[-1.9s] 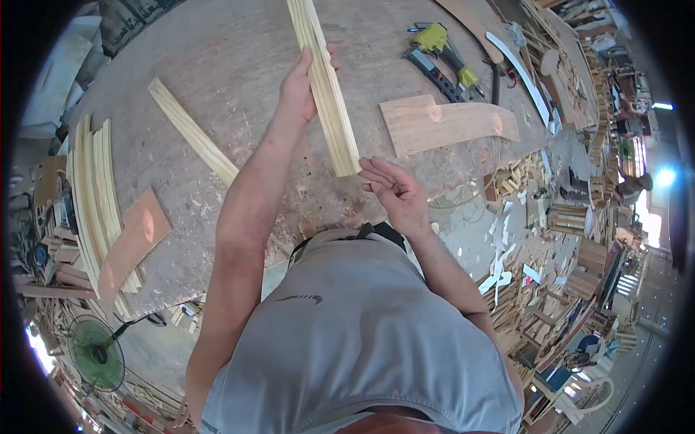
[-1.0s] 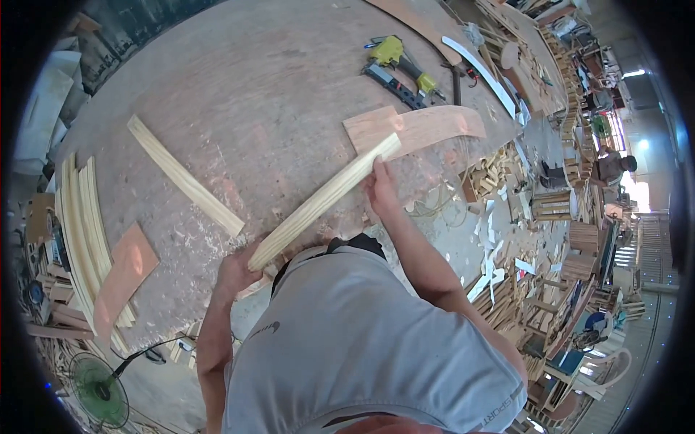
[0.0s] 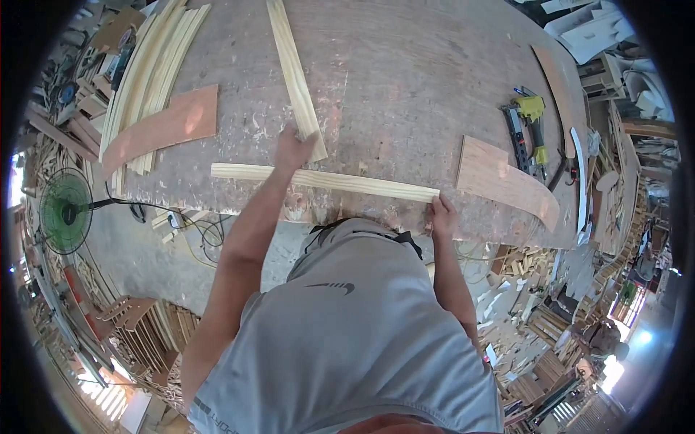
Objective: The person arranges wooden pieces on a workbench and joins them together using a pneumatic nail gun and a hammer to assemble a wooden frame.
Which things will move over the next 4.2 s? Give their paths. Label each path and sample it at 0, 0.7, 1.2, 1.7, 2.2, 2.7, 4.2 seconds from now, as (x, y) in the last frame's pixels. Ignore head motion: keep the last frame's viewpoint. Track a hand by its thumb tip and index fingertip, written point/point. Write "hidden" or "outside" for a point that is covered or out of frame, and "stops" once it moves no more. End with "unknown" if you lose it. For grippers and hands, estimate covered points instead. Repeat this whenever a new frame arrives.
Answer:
wide curved pale wooden strip: (293, 74) (278, 73) outside (476, 159) (406, 167) (355, 149) (422, 107)
curved notched plywood panel: (507, 184) (507, 184) (507, 184) (507, 184) (507, 184) (507, 184) (555, 200)
left hand: (314, 141)/(298, 132) (278, 104)/(301, 99) (322, 139)/(312, 96) (284, 155)/(290, 129) (269, 144)/(281, 120) (370, 173)/(375, 140) (423, 154)/(432, 133)
right hand: (435, 198)/(436, 197) (448, 207)/(447, 203) (483, 160)/(477, 150) (561, 174)/(570, 164) (479, 194)/(481, 189) (486, 187)/(480, 182) (536, 211)/(538, 206)

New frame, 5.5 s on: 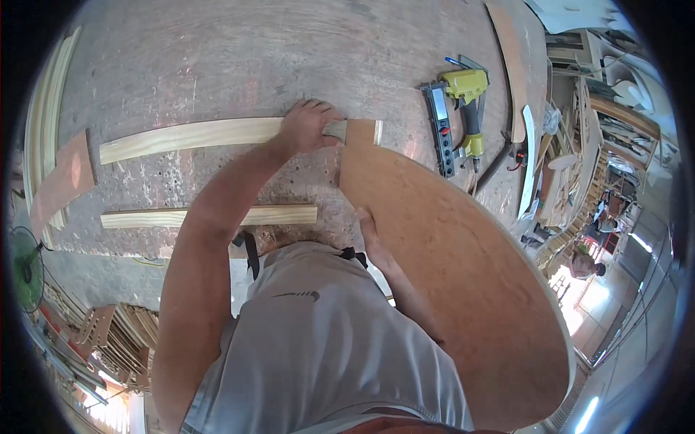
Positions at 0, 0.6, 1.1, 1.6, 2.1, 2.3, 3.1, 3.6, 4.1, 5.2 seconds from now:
curved notched plywood panel: (467, 266) (472, 262) (460, 269) (470, 266) (466, 268) (468, 263) (375, 232) hidden hidden (459, 219)
green pneumatic nail gun: (457, 114) (457, 114) (457, 114) (457, 114) (457, 114) (457, 114) (457, 114) (450, 109) (443, 166) (441, 194)
left hand: (332, 143)/(338, 118) (336, 145)/(345, 119) (334, 145)/(345, 120) (333, 143)/(343, 116) (329, 123)/(352, 111) (329, 122)/(349, 113) (329, 115)/(341, 106) unknown
right hand: (362, 215)/(364, 205) (363, 218)/(368, 204) (355, 222)/(361, 206) (353, 214)/(365, 196) (357, 209)/(363, 195) (355, 207)/(364, 191) (335, 211)/(367, 173) (452, 119)/(461, 113) (432, 169)/(434, 161) (368, 196)/(383, 171)

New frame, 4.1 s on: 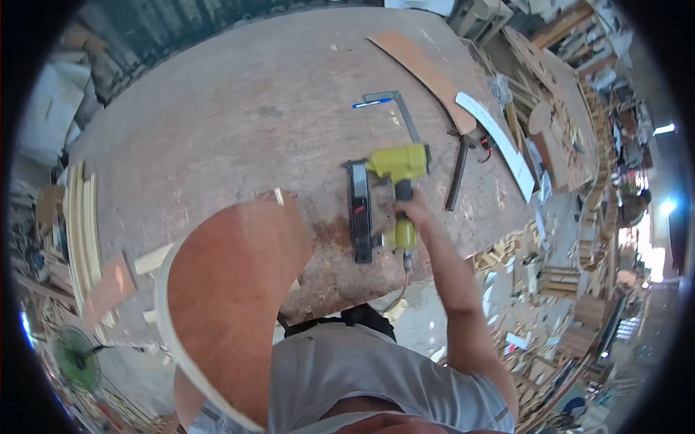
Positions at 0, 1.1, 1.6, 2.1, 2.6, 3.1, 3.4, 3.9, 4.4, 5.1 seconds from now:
wide curved pale wooden strip: hidden (216, 237) (216, 242) (218, 242) (216, 244) (214, 236) (189, 246) hidden hidden (207, 234)
curved notched plywood panel: hidden (400, 237) (440, 259) (439, 284) (442, 278) (370, 276) (272, 254) (222, 267) (183, 315) (201, 293)
green pneumatic nail gun: (389, 195) (392, 220) (392, 220) (392, 220) (392, 220) (392, 220) (392, 220) (392, 220) (385, 237) (355, 228)
right hand: (392, 204)/(394, 197) (328, 252)/(327, 225) (332, 267)/(334, 253) (328, 273)/(333, 261) (326, 269)/(331, 263) (310, 263)/(309, 247) (292, 262)/(295, 224) (291, 269)/(294, 240) (403, 231)/(414, 233) (359, 224)/(354, 221)

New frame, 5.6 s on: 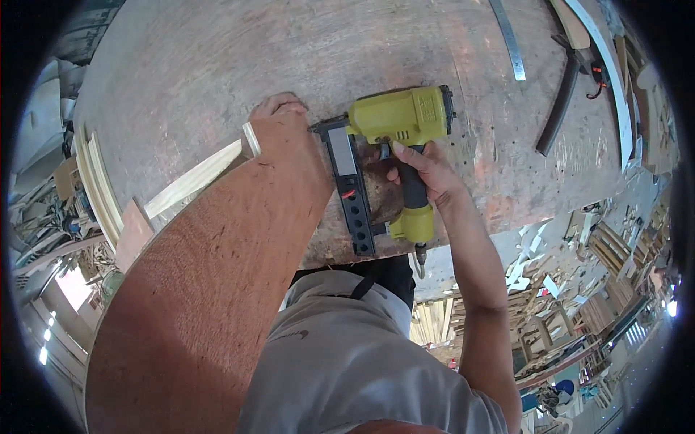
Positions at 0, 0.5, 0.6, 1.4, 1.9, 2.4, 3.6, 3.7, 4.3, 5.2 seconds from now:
narrow pale wooden strip: (237, 241) (237, 241) (237, 241) (237, 241) (237, 241) (237, 241) (237, 241) (237, 241) (231, 238) (247, 226)
wide curved pale wooden strip: (206, 174) (207, 172) (205, 169) (217, 160) (210, 172) (216, 173) (211, 174) (211, 173) (211, 148) (211, 148)
curved notched plywood panel: (206, 282) (201, 276) (190, 309) (199, 373) stops
green pneumatic nail gun: (389, 157) (397, 156) (400, 159) (494, 189) (398, 142) (384, 124) (433, 118) (438, 121) (433, 168) (433, 168)
left hand: (296, 120)/(301, 110) (295, 114)/(296, 102) (293, 111)/(295, 100) (281, 132)/(266, 112) (275, 145)/(256, 125) (275, 156)/(255, 134) (268, 154)/(253, 132) (268, 152)/(252, 131) (270, 217)/(250, 192) (312, 219)/(310, 200)
right hand: (397, 144)/(391, 136) (404, 142)/(400, 137) (407, 143)/(405, 136) (469, 182)/(456, 178) (417, 127)/(409, 128) (413, 139)/(405, 136) (457, 128)/(459, 121) (459, 141)/(465, 129) (384, 246)/(390, 224) (397, 204)/(399, 201)

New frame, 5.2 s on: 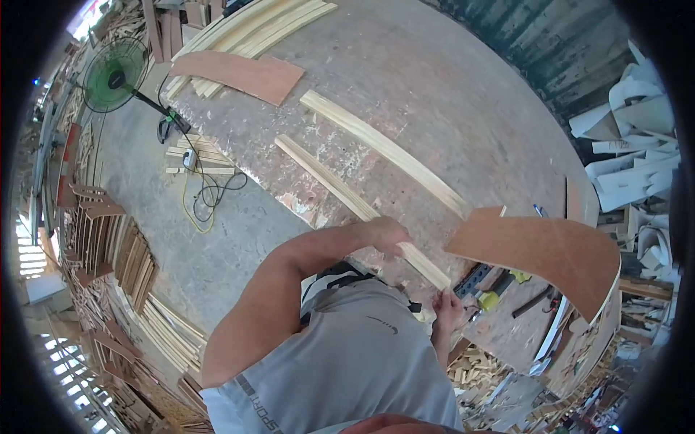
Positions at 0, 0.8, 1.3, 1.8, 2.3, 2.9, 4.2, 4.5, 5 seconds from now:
narrow pale wooden strip: (364, 210) (380, 194) (387, 187) (397, 210) (390, 212) (387, 214) (412, 215) (384, 210) (402, 216)
green pneumatic nail gun: (486, 286) (486, 286) (486, 286) (486, 286) (486, 286) (486, 286) (486, 286) (486, 286) (475, 301)
left hand: (400, 254)/(407, 244) (398, 234)/(409, 215) (407, 224)/(415, 203) (412, 227)/(414, 210) (419, 228)/(421, 208) (418, 226)/(419, 206) (473, 246)/(458, 234) (452, 232)/(436, 223) (452, 234)/(433, 229)
right hand: (445, 290)/(442, 291) (453, 270)/(464, 263) (439, 257)/(444, 250) (440, 252)/(445, 246) (442, 249)/(449, 245) (445, 247)/(447, 250) (444, 251)/(451, 239) (502, 277)/(508, 275) (496, 290)/(493, 286)

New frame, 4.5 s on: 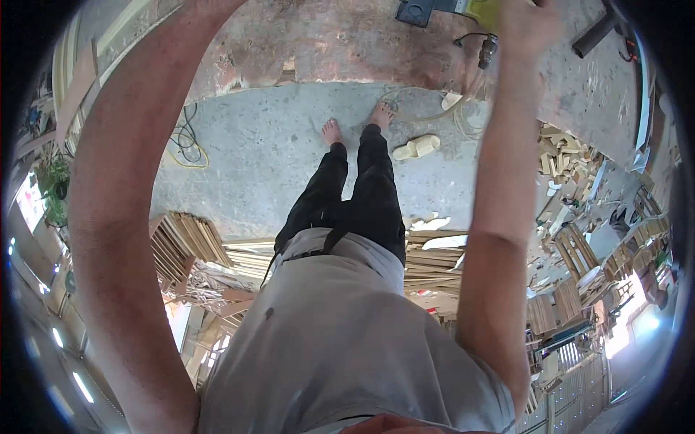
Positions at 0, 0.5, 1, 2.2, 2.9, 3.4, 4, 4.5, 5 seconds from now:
narrow pale wooden strip: (130, 52) (154, 29) (154, 28) hidden (134, 44) (157, 23) (186, 4) (89, 79) (25, 224)
wide curved pale wooden strip: (125, 16) (125, 16) (125, 16) (125, 16) (125, 16) (125, 16) (125, 16) (102, 13) (88, 40)
green pneumatic nail gun: (462, 9) (465, 14) (425, 35) (407, 19) outside (411, 3) (515, 122) hidden hidden
right hand: outside outside (433, 30)/(428, 21) (456, 21)/(444, 7) (440, 6)/outside (441, 7)/outside (532, 126)/(538, 92) unknown

